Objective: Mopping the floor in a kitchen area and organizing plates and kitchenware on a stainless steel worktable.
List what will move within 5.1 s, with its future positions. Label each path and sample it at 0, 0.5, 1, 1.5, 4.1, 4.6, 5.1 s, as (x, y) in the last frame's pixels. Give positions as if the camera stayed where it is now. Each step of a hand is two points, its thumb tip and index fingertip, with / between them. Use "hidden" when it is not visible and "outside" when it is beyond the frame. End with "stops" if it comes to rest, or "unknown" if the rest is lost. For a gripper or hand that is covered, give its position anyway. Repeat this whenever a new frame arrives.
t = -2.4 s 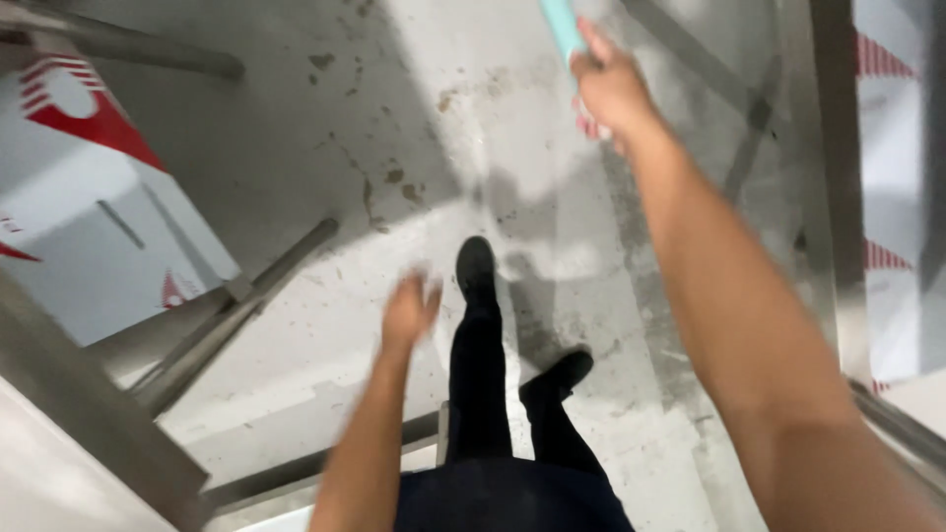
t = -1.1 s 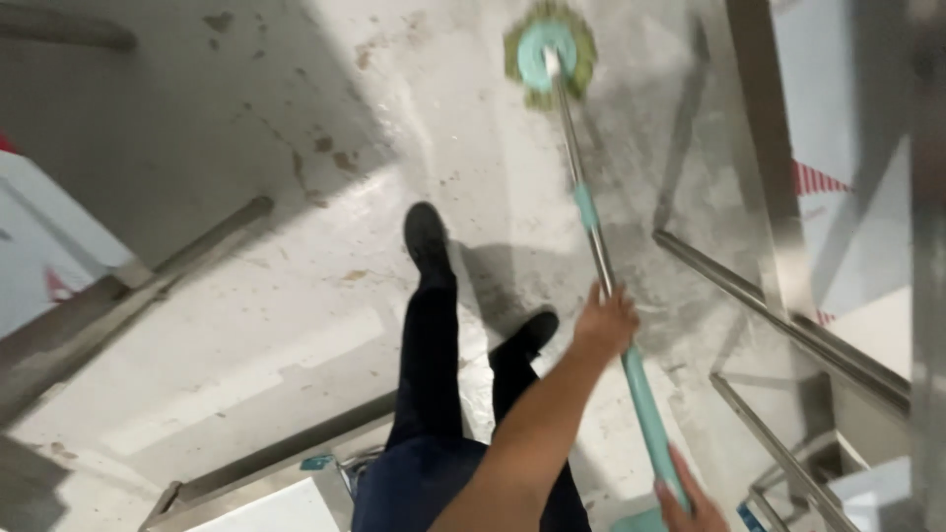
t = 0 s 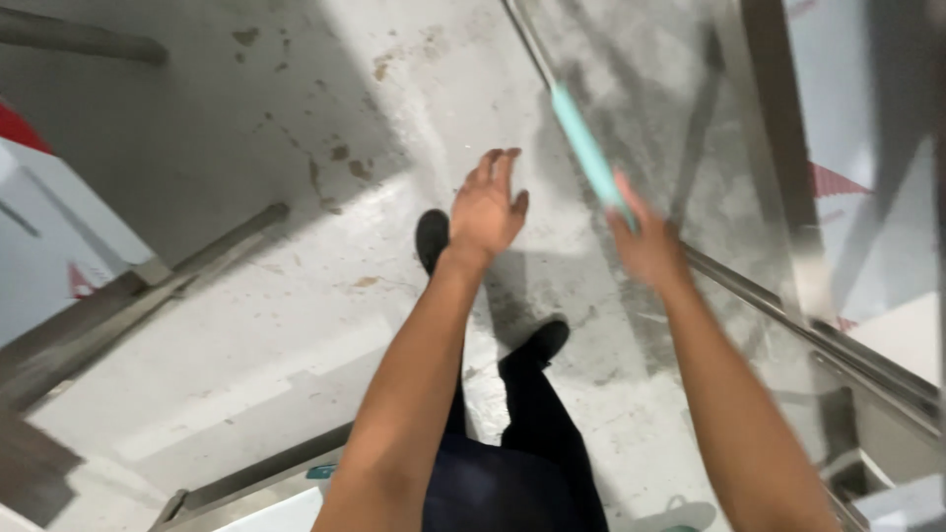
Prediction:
teal-handled spin mop with green head: (529, 37) (572, 50) (608, 61) (639, 70) (635, 180) (627, 94) (685, 56)
left hand: (524, 197)/(516, 152) (644, 459)/(666, 438) (630, 391)/(652, 367) (510, 353)/(505, 329) (391, 526)/(383, 509) unknown

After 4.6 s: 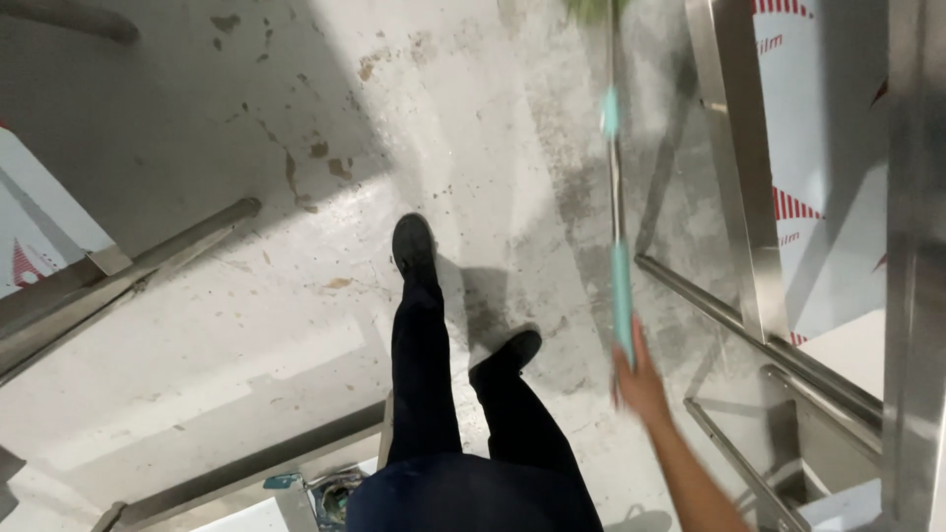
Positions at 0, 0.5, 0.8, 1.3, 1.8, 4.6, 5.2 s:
teal-handled spin mop with green head: (610, 115) (666, 84) (674, 124) (590, 284) (535, 275) (445, 261) (399, 3)
right hand: (617, 350)/(638, 316) (653, 151)/(680, 122) (659, 262)/(688, 223) outside/(672, 484) (653, 528)/(656, 481) unknown

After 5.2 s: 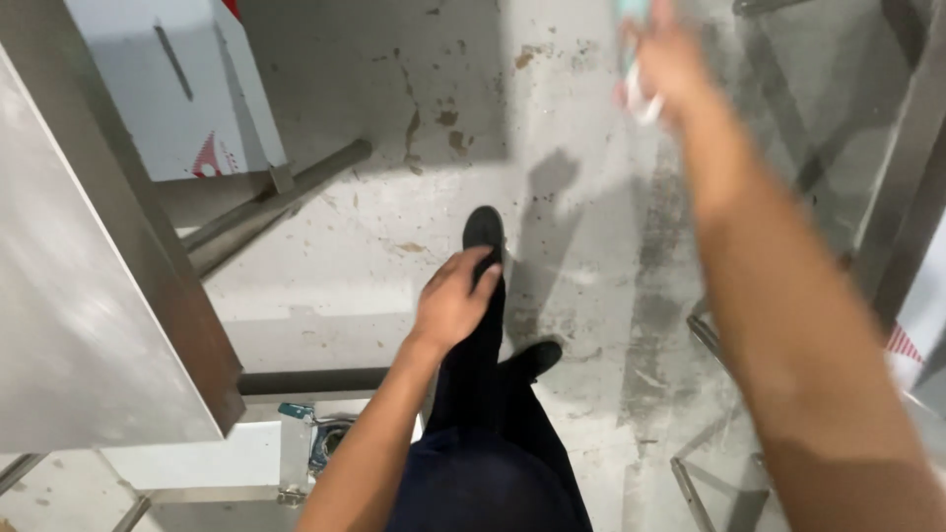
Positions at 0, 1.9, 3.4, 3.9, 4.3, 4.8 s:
teal-handled spin mop with green head: (634, 15) (555, 287) (494, 138) (617, 401) (547, 290) outside
left hand: (495, 273)/(486, 251) (604, 408)/(599, 402) (574, 278)/(585, 259) outside (610, 450)/(620, 449) (439, 229)/(425, 189)

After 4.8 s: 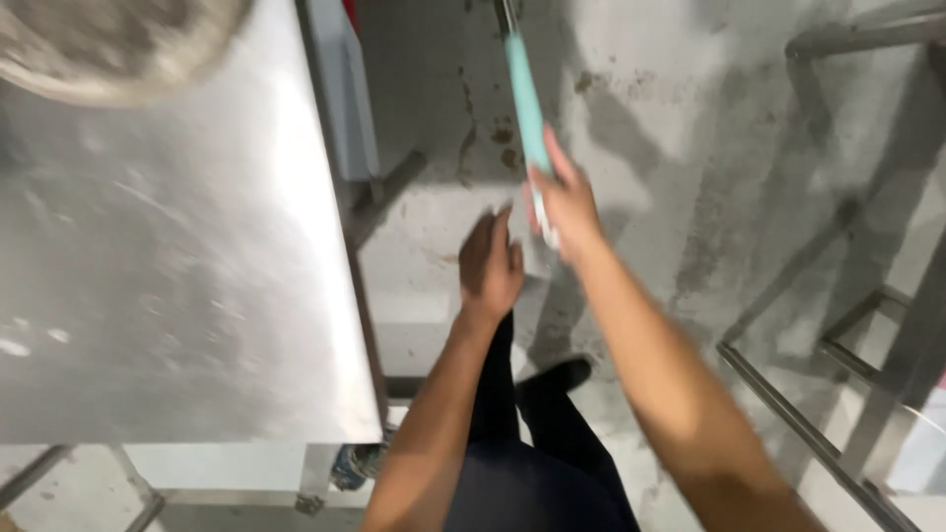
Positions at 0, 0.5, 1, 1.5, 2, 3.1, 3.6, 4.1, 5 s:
teal-handled spin mop with green head: (507, 18) outside (554, 243) (638, 443) (574, 356) (515, 213) (568, 415) (603, 454) (518, 277)
left hand: (516, 246)/(507, 208) (473, 318)/(462, 295) (589, 359)/(607, 320) outside (625, 504)/(639, 499) (488, 393)/(479, 365) (626, 513)/(633, 496) outside (516, 444)/(505, 422)
right hand: (534, 170)/(549, 128) (511, 118)/(523, 79) (634, 438)/(636, 400) unknown

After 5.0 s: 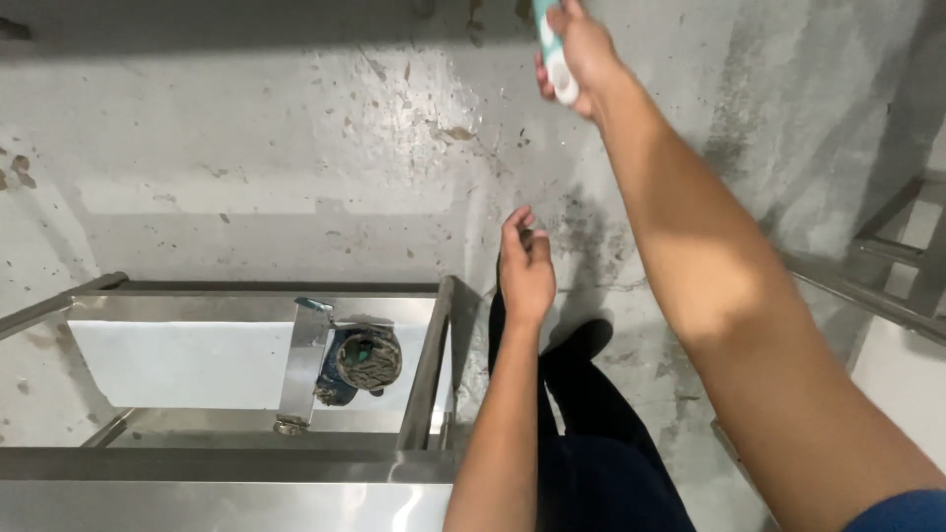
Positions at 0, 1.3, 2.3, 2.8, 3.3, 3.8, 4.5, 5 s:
teal-handled spin mop with green head: (547, 18) (631, 317) (579, 77) (693, 376) (673, 378) (615, 144) hidden hidden
left hand: (542, 231)/(527, 208) (675, 460)/(687, 444) (586, 417)/(572, 359) outside (661, 446)/(642, 431) (636, 164)/(582, 193) unknown
right hand: (554, 10)/(552, 3) outside/(722, 522) (643, 279)/(640, 240) (718, 454)/(689, 422) (845, 343)/(837, 305) (786, 404)/(763, 391) outside unknown

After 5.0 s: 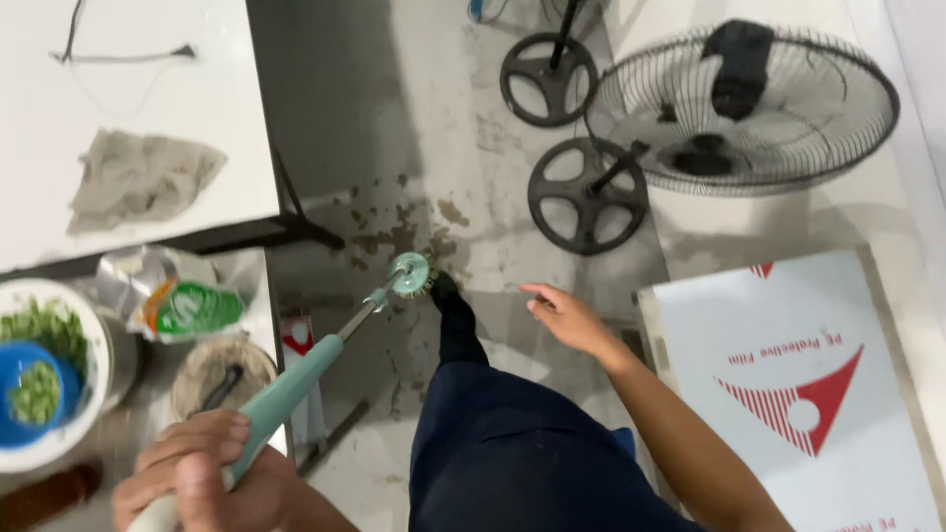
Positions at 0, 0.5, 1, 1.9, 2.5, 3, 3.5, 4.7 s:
teal-handled spin mop with green head: (370, 306) (303, 22) outside outside outside outside outside outside
left hand: (198, 446)/(214, 462) (189, 79)/(189, 90) outside outside outside outside outside outside
right hand: (532, 303)/(523, 287) (501, 186)/(496, 178) (486, 114)/(481, 114) (528, 107)/(523, 116) (530, 86)/(533, 93) (534, 132)/(535, 133) (499, 74)/(503, 78) outside

